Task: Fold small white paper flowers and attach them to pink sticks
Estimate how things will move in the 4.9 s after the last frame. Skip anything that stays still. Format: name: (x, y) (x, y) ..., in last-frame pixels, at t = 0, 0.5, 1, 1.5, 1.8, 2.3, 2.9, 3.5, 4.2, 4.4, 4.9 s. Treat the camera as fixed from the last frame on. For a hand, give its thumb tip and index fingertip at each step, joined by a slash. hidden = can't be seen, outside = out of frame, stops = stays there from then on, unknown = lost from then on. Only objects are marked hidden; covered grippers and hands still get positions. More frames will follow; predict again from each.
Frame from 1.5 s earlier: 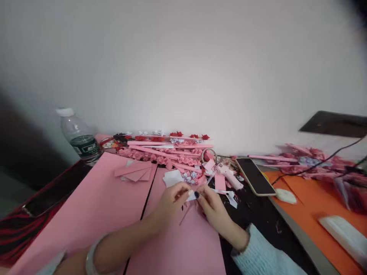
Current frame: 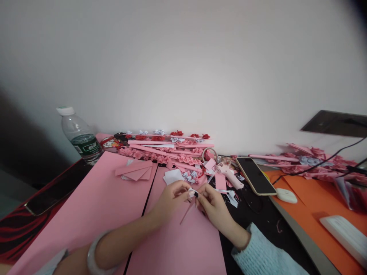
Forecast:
small white folded paper: (192, 194) (194, 198) (194, 200) (193, 196) (193, 194) (193, 194) (191, 193) (190, 193) (192, 202) stops
left hand: (192, 192)/(192, 194) (195, 200)/(195, 195) (196, 200)/(193, 198) (193, 193)/(191, 194) (192, 190)/(191, 193) (194, 195)/(191, 193) (191, 193)/(190, 192) (191, 192)/(190, 191) (194, 200)/(193, 196) stops
right hand: (197, 193)/(198, 200) (197, 191)/(202, 204) (197, 194)/(205, 205) (198, 193)/(204, 204) (198, 192)/(203, 204) (199, 189)/(201, 203) (197, 193)/(198, 198) (195, 197)/(197, 194) (192, 197)/(196, 201) (193, 197)/(198, 202) (193, 194)/(200, 201)

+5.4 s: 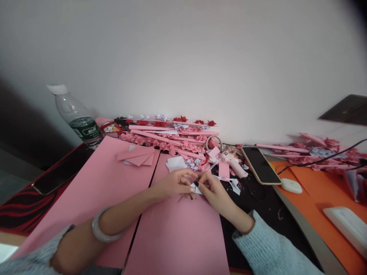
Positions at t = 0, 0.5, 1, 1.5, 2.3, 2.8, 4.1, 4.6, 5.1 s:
small white folded paper: (196, 189) (197, 190) (197, 190) (198, 193) (198, 195) (197, 193) (196, 184) (196, 175) (196, 185)
left hand: (197, 190)/(198, 180) (197, 191)/(198, 181) (198, 191)/(198, 180) (198, 195)/(199, 178) (198, 194)/(200, 179) (198, 192)/(200, 176) (197, 187)/(198, 173) (197, 180)/(196, 166) (197, 185)/(199, 179)
right hand: (198, 183)/(202, 187) (196, 183)/(202, 185) (198, 180)/(201, 180) (196, 184)/(204, 193) (199, 185)/(205, 193) (196, 185)/(203, 197) (199, 180)/(199, 193) (200, 180)/(200, 194) (203, 181)/(196, 170)

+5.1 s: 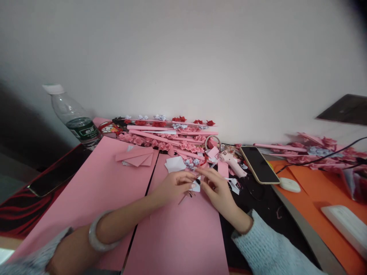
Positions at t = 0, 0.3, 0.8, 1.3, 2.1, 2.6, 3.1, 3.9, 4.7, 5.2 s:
small white folded paper: (196, 186) (195, 182) (194, 182) (194, 182) (192, 180) (191, 180) (193, 177) (195, 194) (197, 183) (191, 178)
left hand: (196, 185)/(198, 179) (195, 184)/(195, 179) (193, 181)/(195, 180) (195, 181)/(193, 181) (193, 178)/(193, 179) (194, 180)/(193, 179) (195, 182)/(193, 177) (200, 196)/(196, 185) (198, 181)/(197, 179) (193, 178)/(191, 174)
right hand: (202, 181)/(195, 170) (202, 181)/(195, 170) (202, 181)/(195, 173) (203, 180)/(195, 178) (202, 184)/(191, 178) (206, 185)/(191, 179) (208, 180)/(199, 170) (195, 186)/(201, 204) (204, 180)/(205, 184) (199, 184)/(195, 186)

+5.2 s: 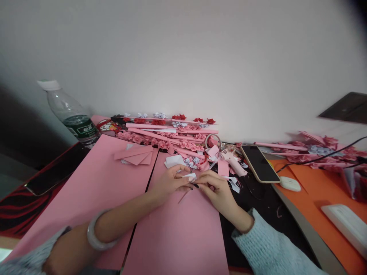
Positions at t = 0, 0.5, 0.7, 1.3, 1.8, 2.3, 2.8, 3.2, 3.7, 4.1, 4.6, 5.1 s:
small white folded paper: (191, 177) (193, 182) (193, 183) (194, 185) (195, 184) (195, 187) (194, 187) (194, 185) (198, 174) (191, 174) (194, 181) (193, 179)
left hand: (193, 176)/(191, 173) (197, 184)/(198, 177) (198, 185)/(199, 178) (199, 187)/(197, 184) (199, 186)/(198, 176) (199, 189)/(199, 176) (199, 188)/(198, 175) (198, 187)/(198, 174) (195, 178)/(196, 169) (194, 177)/(196, 181) (197, 184)/(195, 192) (195, 177)/(196, 182)
right hand: (198, 183)/(195, 185) (200, 179)/(203, 184) (201, 180)/(202, 184) (198, 180)/(203, 183) (199, 176)/(202, 181) (198, 178)/(203, 188) (196, 181)/(197, 192) (199, 180)/(201, 192) (202, 177)/(202, 189) (205, 177)/(201, 174) (203, 180)/(194, 177) (203, 182)/(192, 179)

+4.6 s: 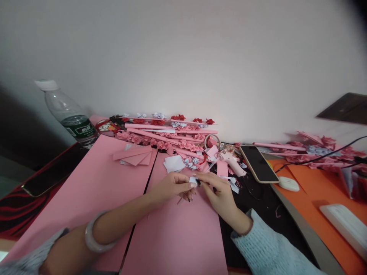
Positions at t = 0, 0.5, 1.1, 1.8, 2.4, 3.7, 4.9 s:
small white folded paper: (193, 181) (192, 180) (192, 181) (195, 194) (196, 188) (193, 180) (194, 182)
left hand: (196, 184)/(194, 193) (193, 177)/(195, 183) (195, 183)/(195, 186) (200, 195)/(198, 200) (198, 193)/(194, 204) (191, 184)/(191, 192) (194, 183)/(196, 188)
right hand: (202, 181)/(193, 177) (202, 183)/(191, 179) (205, 183)/(192, 181) (197, 187)/(206, 198) (200, 182)/(199, 189) (201, 182)/(192, 176) (202, 182)/(194, 179)

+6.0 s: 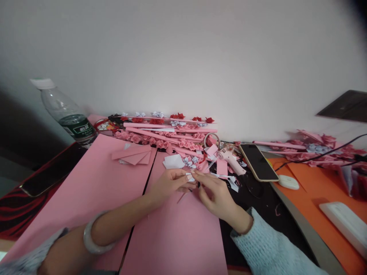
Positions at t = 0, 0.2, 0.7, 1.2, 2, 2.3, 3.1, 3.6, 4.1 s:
small white folded paper: (190, 178) (190, 178) (193, 186) (195, 189) (194, 179) (193, 180) (195, 178) (193, 185) (195, 187)
left hand: (192, 176)/(194, 179) (192, 176)/(194, 178) (195, 186)/(195, 190) (197, 188)/(194, 193) (191, 181)/(197, 177) (190, 182)/(195, 177) (193, 180)/(194, 179) (194, 179)/(191, 196) (197, 184)/(189, 198)
right hand: (202, 187)/(191, 174) (203, 188)/(191, 176) (198, 183)/(201, 190) (199, 183)/(206, 193) (200, 185)/(202, 192) (199, 187)/(203, 194) (201, 179)/(203, 189) (198, 184)/(203, 196) (198, 184)/(201, 196)

